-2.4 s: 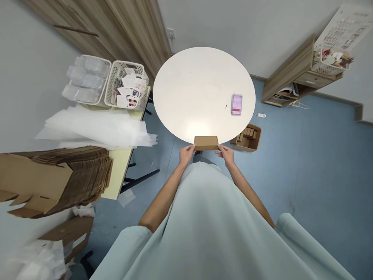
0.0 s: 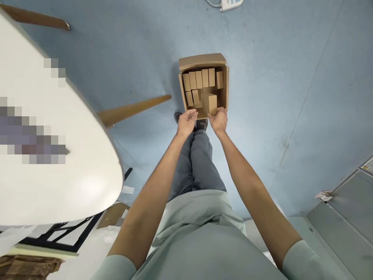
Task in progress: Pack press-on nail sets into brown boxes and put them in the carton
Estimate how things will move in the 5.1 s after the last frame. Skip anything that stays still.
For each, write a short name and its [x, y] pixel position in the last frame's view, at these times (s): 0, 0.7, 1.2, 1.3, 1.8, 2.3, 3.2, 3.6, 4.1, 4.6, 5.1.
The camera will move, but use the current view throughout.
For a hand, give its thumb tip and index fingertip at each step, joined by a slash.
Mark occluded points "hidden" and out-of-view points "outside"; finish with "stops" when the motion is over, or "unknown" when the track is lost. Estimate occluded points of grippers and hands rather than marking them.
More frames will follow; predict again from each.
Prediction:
small brown cardboard box: [210, 103] [200, 95] [202, 101] [202, 101] [202, 101] hidden hidden hidden hidden hidden hidden
left hand: [197, 115]/[197, 111] [198, 104]/[200, 101] [218, 145]/[216, 144] [227, 165]/[221, 163] outside outside outside outside outside outside outside
right hand: [209, 114]/[214, 109] [199, 104]/[200, 101] [215, 136]/[212, 134] [219, 146]/[216, 144] [225, 273]/[221, 219] outside outside outside outside outside unknown

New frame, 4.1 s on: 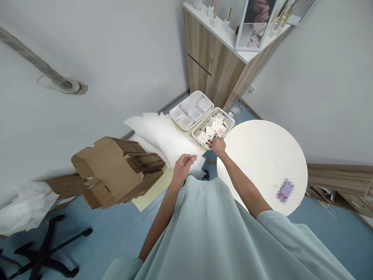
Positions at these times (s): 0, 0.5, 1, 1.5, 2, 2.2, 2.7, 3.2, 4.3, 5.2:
card of red press-on nails: [210, 143] [211, 143] [211, 146] [234, 169] [257, 189] [254, 185] [251, 186] [256, 197] [256, 194] [254, 189]
left hand: [196, 157]/[193, 158] [193, 152]/[191, 152] [204, 151]/[203, 149] [233, 176]/[229, 173] [252, 188]/[252, 187] [251, 190]/[244, 178] [243, 184]/[237, 176] [255, 202]/[253, 188] [244, 184]/[239, 181] [249, 190]/[246, 171]
right hand: [213, 143]/[212, 142] [214, 145]/[212, 143] [216, 148]/[218, 148] [241, 166]/[239, 163] [266, 184]/[262, 177] [262, 184]/[258, 184] [263, 183]/[257, 183] [265, 188]/[256, 185] [266, 191]/[259, 191] [251, 194]/[248, 189]

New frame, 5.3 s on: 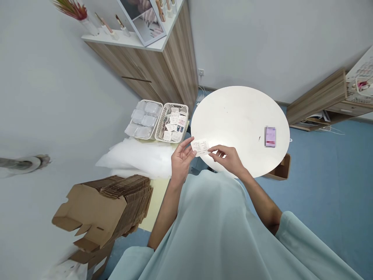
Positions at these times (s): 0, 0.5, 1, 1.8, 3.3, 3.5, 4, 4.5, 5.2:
card of red press-on nails: [199, 147] [204, 146] [209, 149] [206, 149] hidden [207, 149] stops
clear plastic hinged case: [143, 132] [143, 132] [143, 132] [143, 132] [143, 132] [145, 132] [145, 133] [172, 136] [217, 150]
left hand: [198, 150]/[192, 138] [194, 142]/[194, 138] [204, 148]/[203, 146] [203, 146]/[200, 146] [143, 133]/[139, 128] [146, 134]/[141, 129] [146, 135]/[138, 128] [174, 140]/[164, 130] [219, 158]/[215, 139]
right hand: [209, 154]/[208, 152] [210, 150]/[212, 147] [220, 145]/[215, 147] [206, 150]/[204, 137] [171, 140]/[173, 127] [169, 141]/[173, 128] [175, 148]/[181, 136] [179, 143]/[184, 135] [217, 154]/[218, 138]

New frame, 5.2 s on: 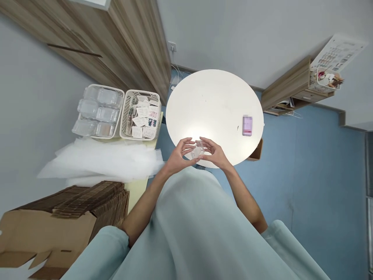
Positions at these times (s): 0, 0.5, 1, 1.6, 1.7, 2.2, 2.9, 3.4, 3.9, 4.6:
card of red press-on nails: [186, 144] [186, 144] [186, 144] [186, 144] [186, 144] [186, 144] [188, 143] [207, 143] [196, 154] [193, 158]
clear plastic hinged case: [197, 149] [200, 157] [192, 161] [182, 151] [181, 150] [161, 152] [148, 165] [180, 151] [193, 152] [191, 153]
left hand: [200, 160]/[194, 139] [200, 165]/[194, 135] [194, 167]/[185, 137] [181, 152]/[186, 148] [179, 150]/[184, 147] [152, 149]/[158, 147] [150, 165]/[152, 159] [178, 148]/[180, 144] [190, 147]/[195, 144] [188, 148]/[193, 144]
right hand: [197, 158]/[198, 137] [198, 163]/[199, 143] [194, 166]/[197, 143] [187, 158]/[196, 141] [184, 159]/[194, 142] [188, 141]/[190, 138] [189, 145]/[191, 142] [209, 142]/[213, 142] [199, 155]/[203, 151] [196, 157]/[196, 153]

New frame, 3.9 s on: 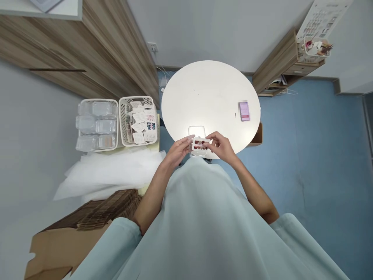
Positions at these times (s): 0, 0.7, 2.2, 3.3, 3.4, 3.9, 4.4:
card of red press-on nails: [200, 145] [198, 149] [193, 146] [202, 142] [202, 142] [193, 141] [189, 143]
clear plastic hinged case: [198, 142] [197, 143] [194, 146] [202, 142] [202, 142] [192, 140] [189, 143]
left hand: [193, 139]/[197, 136] [191, 140]/[195, 135] [187, 139]/[190, 134] [196, 146]/[193, 140] [195, 146]/[192, 140] [189, 143]/[185, 141] [185, 146]/[184, 145]
right hand: [203, 144]/[207, 140] [201, 148]/[200, 143] [201, 155]/[202, 146] [206, 146]/[208, 152] [205, 146]/[208, 152] [196, 144]/[198, 150] [193, 146]/[194, 149]

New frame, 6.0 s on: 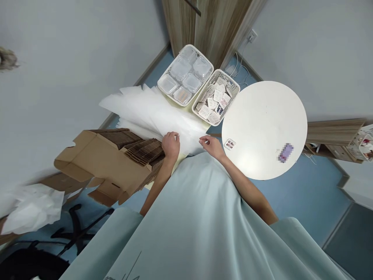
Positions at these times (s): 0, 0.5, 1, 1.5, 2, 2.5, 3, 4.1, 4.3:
card of red press-on nails: [230, 144] [230, 144] hidden hidden hidden [223, 142] [235, 150] hidden hidden
clear plastic hinged case: [230, 144] [230, 144] hidden hidden hidden [223, 142] [235, 150] hidden hidden
white foam wrapping sheet: [185, 131] [198, 127] [249, 148] [272, 160] [253, 154] [247, 152] [247, 152] [250, 150] [246, 149]
left hand: [177, 136]/[180, 135] [208, 146]/[209, 146] [244, 144]/[233, 132] [268, 159]/[259, 149] [246, 150]/[243, 143] [233, 150]/[236, 139] [239, 157]/[245, 150] [246, 154]/[241, 154] [241, 154]/[239, 153]
right hand: [199, 141]/[198, 141] [207, 133]/[208, 138] [269, 157]/[261, 157] [285, 167]/[278, 167] [264, 159]/[262, 161] [259, 156]/[257, 158] [258, 159]/[258, 159] [241, 157]/[240, 160] [239, 155]/[237, 160]

